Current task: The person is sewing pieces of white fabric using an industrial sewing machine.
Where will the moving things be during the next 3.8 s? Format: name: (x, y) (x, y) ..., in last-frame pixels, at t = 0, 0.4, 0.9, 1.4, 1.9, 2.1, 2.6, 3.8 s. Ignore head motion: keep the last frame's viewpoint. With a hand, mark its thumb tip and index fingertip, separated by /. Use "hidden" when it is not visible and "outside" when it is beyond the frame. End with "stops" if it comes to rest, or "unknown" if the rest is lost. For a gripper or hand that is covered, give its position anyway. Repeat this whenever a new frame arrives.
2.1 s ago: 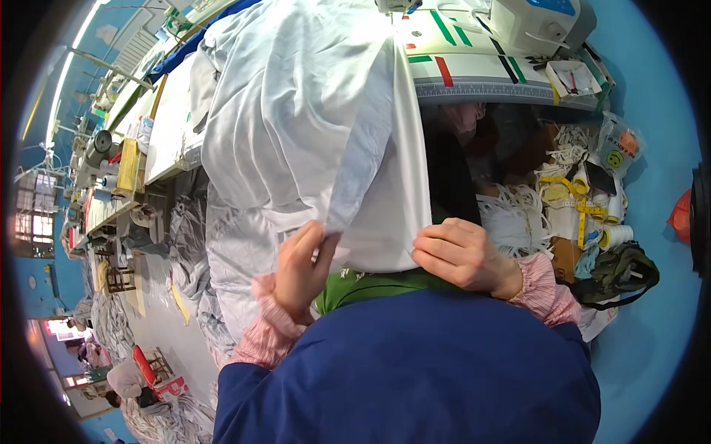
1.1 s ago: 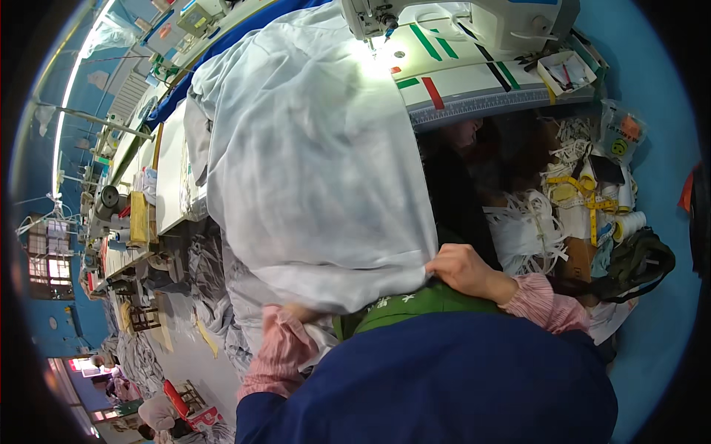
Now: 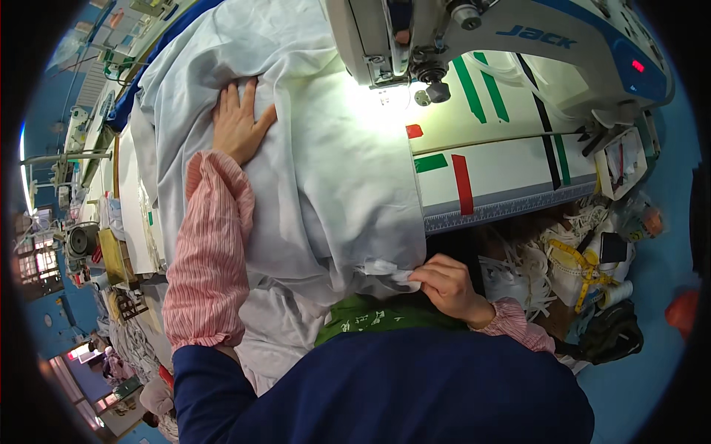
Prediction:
large white fabric: (306, 166) (304, 159) (299, 136) (286, 144) (277, 185) (263, 175) (246, 142) (227, 131)
left hand: (272, 108)/(249, 77) (269, 66)/(255, 38) (273, 26)/outside (264, 45)/(263, 17) (248, 200)/(237, 180) (391, 249)/(401, 234) (381, 193)/(396, 172) (366, 157)/(383, 145)
right hand: (421, 280)/(414, 276) (422, 256)/(415, 247) (425, 192)/(409, 185) (425, 223)/(412, 221) (423, 242)/(416, 241) (428, 251)/(425, 245) (421, 210)/(414, 200) (411, 164)/(406, 155)

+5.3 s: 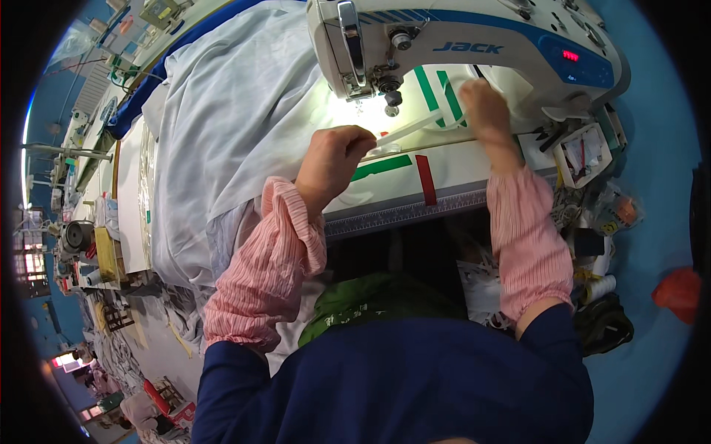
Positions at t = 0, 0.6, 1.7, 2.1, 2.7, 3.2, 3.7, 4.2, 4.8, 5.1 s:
large white fabric: (239, 139) (235, 139) (235, 139) (236, 130) (236, 117) (238, 123) stops
narrow white fabric strip: (409, 128) (388, 146) (382, 140) (369, 140) (367, 134) (362, 140) stops
left hand: (370, 144)/(370, 137) (379, 145)/(383, 140) (355, 146)/(368, 131) (344, 146)/(350, 141) (325, 143)/(342, 132) (331, 155)/(359, 144) (330, 160)/(353, 148) (328, 161)/(349, 148) (326, 164)/(346, 150) (325, 165)/(343, 152)
right hand: (465, 94)/(465, 90) (373, 196)/(372, 205) (393, 163)/(381, 136) (389, 139)/(384, 132) (407, 122)/(394, 113) (380, 143)/(378, 133) (383, 138)/(381, 131) (379, 139)/(379, 131) (378, 140)/(378, 132) (382, 136)/(383, 131)

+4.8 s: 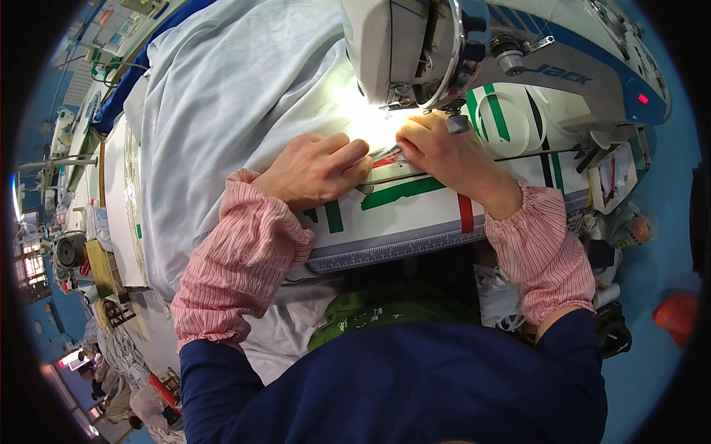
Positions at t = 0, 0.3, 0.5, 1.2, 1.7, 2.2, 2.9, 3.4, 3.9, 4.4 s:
large white fabric: (233, 128) (234, 129) (235, 128) (222, 116) (223, 108) (222, 105) (228, 96) (226, 89) (229, 100) (221, 101)
narrow white fabric strip: (384, 151) (385, 151) (386, 152) (380, 143) (381, 138) (384, 136) (386, 135) (390, 139) (384, 138) (382, 134)
left hand: (343, 175)/(368, 160) (342, 177)/(365, 163) (341, 176)/(362, 164) (334, 146)/(363, 128) (334, 134)/(354, 117) (334, 134)/(352, 116) (333, 136)/(352, 114) (332, 135)/(352, 114) (330, 135)/(351, 113) (333, 128)/(351, 104)
right hand: (405, 148)/(406, 138) (411, 143)/(412, 137) (415, 147)/(414, 138) (417, 156)/(409, 145) (415, 155)/(413, 135) (407, 164)/(428, 128) (407, 152)/(433, 115) unknown

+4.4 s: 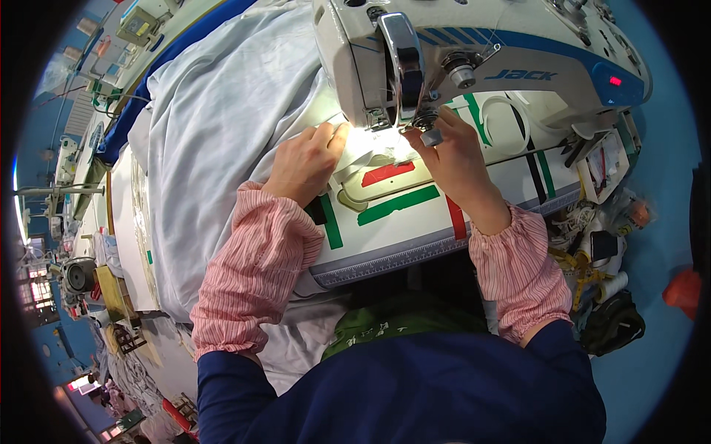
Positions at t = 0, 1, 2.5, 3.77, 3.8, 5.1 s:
large white fabric: (222, 133) (224, 133) (248, 168) (253, 262) (257, 270) (309, 364)
left hand: (327, 151)/(342, 127) (331, 158)/(345, 135) (372, 188)/(361, 157) (237, 202)/(220, 156) (248, 207)/(229, 157) (394, 408)/(398, 405)
right hand: (406, 132)/(414, 121) (402, 152)/(392, 145) (426, 246)/(412, 243) (292, 410)/(292, 379) (314, 426)/(314, 391) (407, 433)/(411, 425)

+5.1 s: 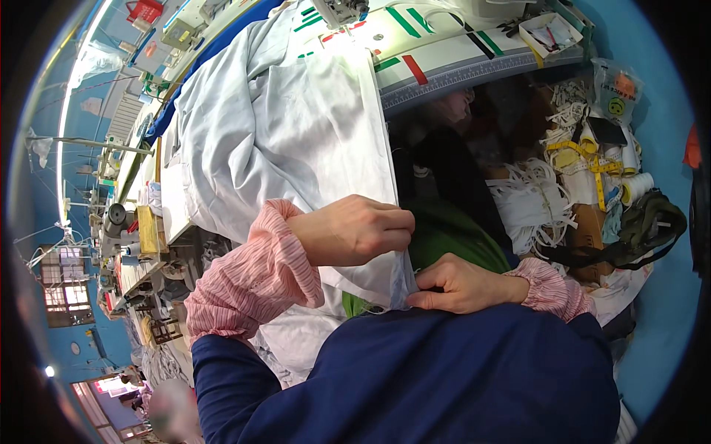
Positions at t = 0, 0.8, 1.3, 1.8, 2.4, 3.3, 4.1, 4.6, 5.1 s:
large white fabric: (294, 155) (286, 112) (292, 103) (307, 109) (317, 109) (323, 111) (297, 171) (267, 198) (301, 133)
left hand: (387, 246)/(391, 242) (361, 59)/(374, 49) (359, 94)/(355, 87) (346, 70)/(343, 58) (332, 46)/(334, 35) (312, 31)/(310, 29) (359, 210)/(348, 197) (355, 269)/(347, 262) (335, 128)/(313, 107)
right hand: (412, 307)/(420, 303) (428, 203)/(420, 198) (433, 200)/(426, 189) (425, 175)/(417, 164) (403, 110)/(388, 100) (378, 61)/(360, 56) (381, 208)/(374, 203) (384, 196)/(364, 190) (438, 207)/(429, 205)

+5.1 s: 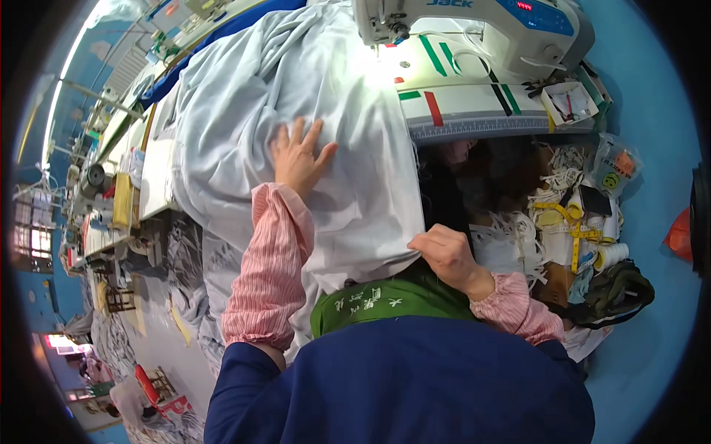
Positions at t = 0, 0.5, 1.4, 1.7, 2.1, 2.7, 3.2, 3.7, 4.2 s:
large white fabric: (306, 144) (310, 117) (313, 116) (309, 117) (314, 141) (304, 143) (317, 124) (320, 122) (318, 115)
left hand: (340, 147)/(322, 119) (324, 108)/(309, 84) (312, 56)/(297, 48) (308, 47)/(300, 38) (304, 34)/(294, 28) (320, 113)/(311, 90) (318, 86)/(312, 65) (315, 60)/(309, 45) (309, 42)/(306, 32)
right hand: (423, 247)/(416, 244) (417, 204)/(410, 196) (400, 114)/(390, 107) (393, 93)/(384, 87) (410, 99)/(399, 88) (384, 261)/(376, 261) (401, 239)/(387, 238) (410, 193)/(394, 195) (377, 209)/(367, 222)

